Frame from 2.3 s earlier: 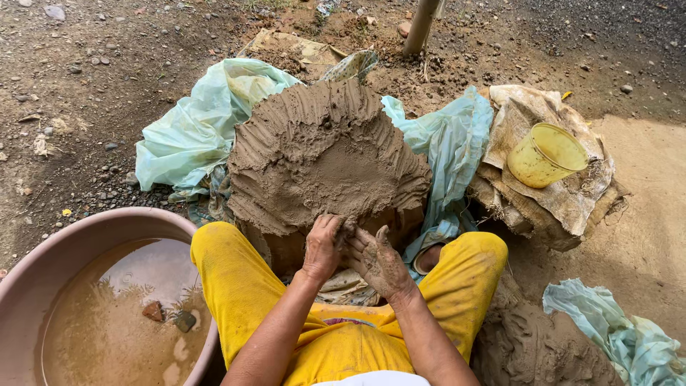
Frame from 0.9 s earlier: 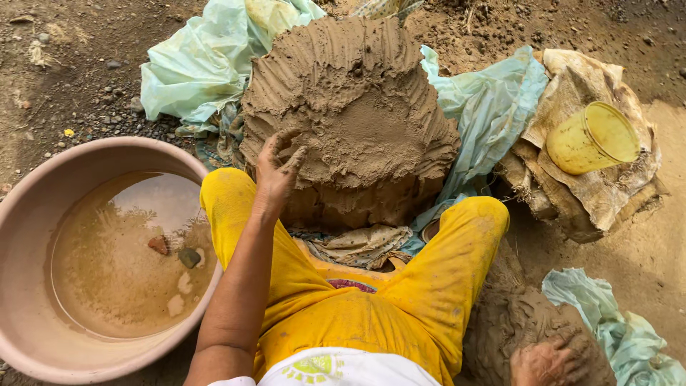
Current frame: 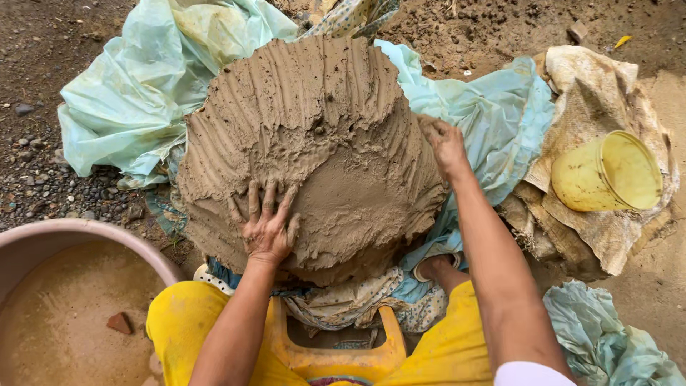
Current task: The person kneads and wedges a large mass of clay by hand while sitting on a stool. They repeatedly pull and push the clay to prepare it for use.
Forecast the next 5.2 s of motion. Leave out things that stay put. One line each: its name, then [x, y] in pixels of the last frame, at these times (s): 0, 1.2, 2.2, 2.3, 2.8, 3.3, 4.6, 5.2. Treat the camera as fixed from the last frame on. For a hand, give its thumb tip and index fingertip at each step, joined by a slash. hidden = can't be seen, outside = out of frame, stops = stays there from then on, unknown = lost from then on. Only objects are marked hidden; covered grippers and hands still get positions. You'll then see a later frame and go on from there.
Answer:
small lump of brown clay: hidden [380, 175] [353, 232] [351, 229] [358, 229] [344, 232] [344, 242] [334, 242]
left hand: [298, 215]/[291, 190] [307, 236]/[298, 210] [366, 255]/[350, 213] [367, 254]/[350, 213] [374, 250]/[349, 200] [321, 239]/[309, 212] [328, 225]/[320, 210] [292, 242]/[277, 213]
right hand: [420, 124]/[418, 116] [373, 160]/[374, 160] [359, 71]/[364, 64] [360, 73]/[363, 71] [370, 176]/[371, 174] [368, 175]/[369, 177] [345, 178]/[357, 168] [347, 274]/[360, 263]

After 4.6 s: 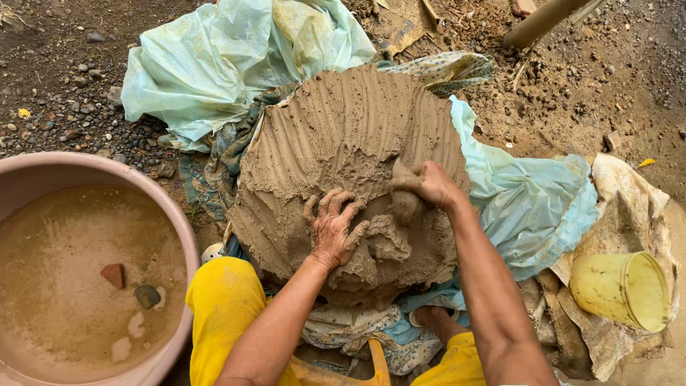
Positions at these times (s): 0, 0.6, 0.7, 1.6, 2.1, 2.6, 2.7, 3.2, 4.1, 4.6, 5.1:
small lump of brown clay: [381, 242] [377, 240] [379, 237] [380, 248] [379, 229] [376, 252] [374, 240] [374, 219] [389, 239] [386, 221] [381, 194]
left hand: [369, 222]/[360, 205] [339, 228]/[328, 196] [363, 253]/[348, 208] [379, 279]/[367, 249] [371, 260]/[365, 215] [350, 240]/[325, 196] [366, 266]/[338, 202] [356, 230]/[356, 199] [377, 241]/[397, 219] [347, 225]/[359, 179] [339, 174]/[348, 177]
right hand: [393, 182]/[403, 176] [381, 273]/[395, 267] [405, 234]/[408, 232] [386, 111]/[396, 99] [400, 176]/[408, 165] [379, 289]/[425, 269] [387, 272]/[435, 238] [385, 227]/[392, 190] [406, 239]/[412, 220] [380, 255]/[412, 187] [415, 190]/[401, 170]

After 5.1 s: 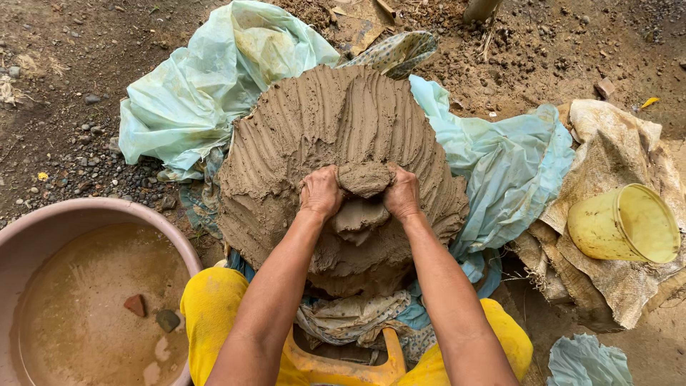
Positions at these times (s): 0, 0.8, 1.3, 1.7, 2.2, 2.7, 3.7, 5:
left hand: [322, 182]/[331, 183] [353, 191]/[344, 184] [333, 181]/[335, 180] [333, 180]/[335, 180] [323, 182]/[329, 184] [331, 184]/[335, 186] [344, 190]/[345, 177] [344, 186]/[342, 183]
right hand: [397, 184]/[380, 167] [364, 252]/[392, 221] [368, 207]/[374, 199] [358, 213]/[372, 198] [371, 360]/[375, 362] [388, 153]/[393, 143] [384, 221]/[391, 207] [369, 216]/[380, 212]

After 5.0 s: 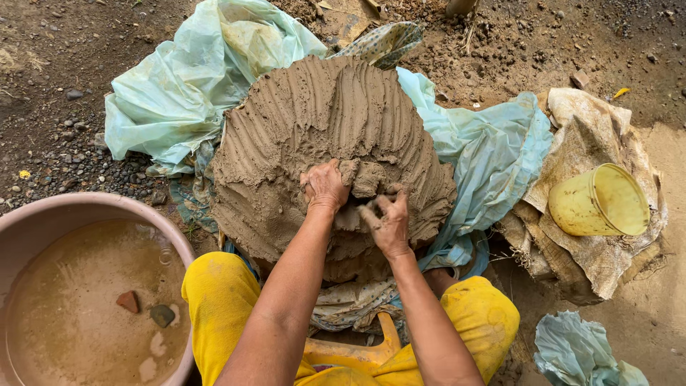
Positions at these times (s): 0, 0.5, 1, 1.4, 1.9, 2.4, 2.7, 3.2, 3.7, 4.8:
small lump of brown clay: [361, 190] [361, 193] [362, 191] [363, 194] [356, 227] [360, 192] [363, 184] [361, 217] [362, 190] [366, 196]
left hand: [338, 179]/[337, 176] [346, 167]/[335, 177] [341, 176]/[337, 177] [343, 179]/[337, 176] [340, 242]/[340, 203] [330, 177]/[337, 173] [332, 178]/[340, 168] [349, 234]/[353, 191] [340, 179]/[345, 172] [346, 191]/[353, 178]
right hand: [364, 206]/[375, 202] [395, 283]/[394, 275] [377, 199]/[373, 185] [400, 177]/[400, 164] [356, 249]/[382, 211] [389, 201]/[395, 178] [385, 195]/[396, 166] [372, 240]/[382, 203] [392, 201]/[388, 173] [384, 216]/[394, 187]

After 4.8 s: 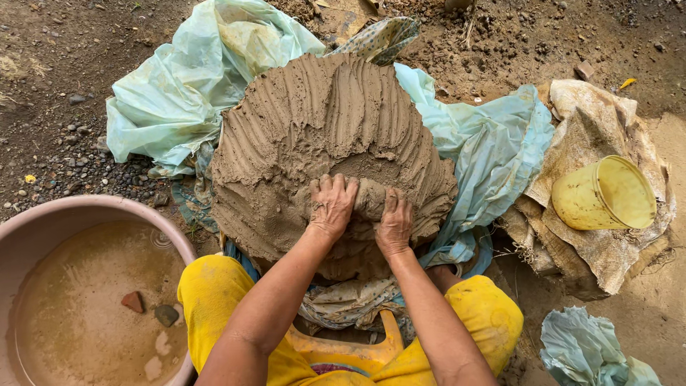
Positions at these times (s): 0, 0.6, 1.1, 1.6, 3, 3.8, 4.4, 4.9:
small lump of brown clay: [364, 199] [368, 199] [367, 210] [374, 189] [375, 191] [374, 192] [372, 191] [372, 196]
left hand: [344, 195]/[351, 181] [358, 207]/[349, 175] [347, 207]/[361, 189] [347, 179]/[353, 172] [349, 176]/[354, 173] [346, 178]/[349, 173] [343, 178]/[345, 174] [341, 178]/[339, 174]
right hand: [383, 219]/[393, 189] [370, 226]/[399, 190] [382, 229]/[393, 200] [392, 200]/[397, 170] [373, 234]/[365, 214] [371, 232]/[366, 219] [364, 269]/[370, 260] [422, 169]/[426, 145]

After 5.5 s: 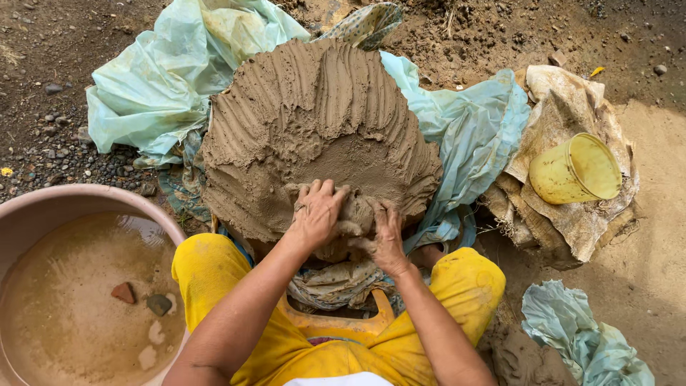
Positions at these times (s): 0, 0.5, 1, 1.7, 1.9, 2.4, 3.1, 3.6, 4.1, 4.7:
small lump of brown clay: [355, 214] [354, 188] [362, 167] [350, 206] [353, 199] [360, 182] [349, 179] [345, 180] [341, 182] [348, 185]
left hand: [343, 218]/[346, 181] [337, 179]/[343, 168] [341, 172]/[342, 157] [340, 226]/[351, 191] [340, 197]/[347, 174] [347, 173]/[348, 166] [308, 196]/[315, 171] [307, 172]/[313, 167] stops
right hand: [349, 241]/[371, 199] [372, 193]/[372, 176] [371, 181]/[383, 151] [355, 242]/[366, 202] [370, 213]/[374, 182] [380, 191]/[384, 172] [371, 180]/[378, 148] [366, 194]/[365, 189] [358, 211]/[363, 205] [358, 314]/[350, 313]

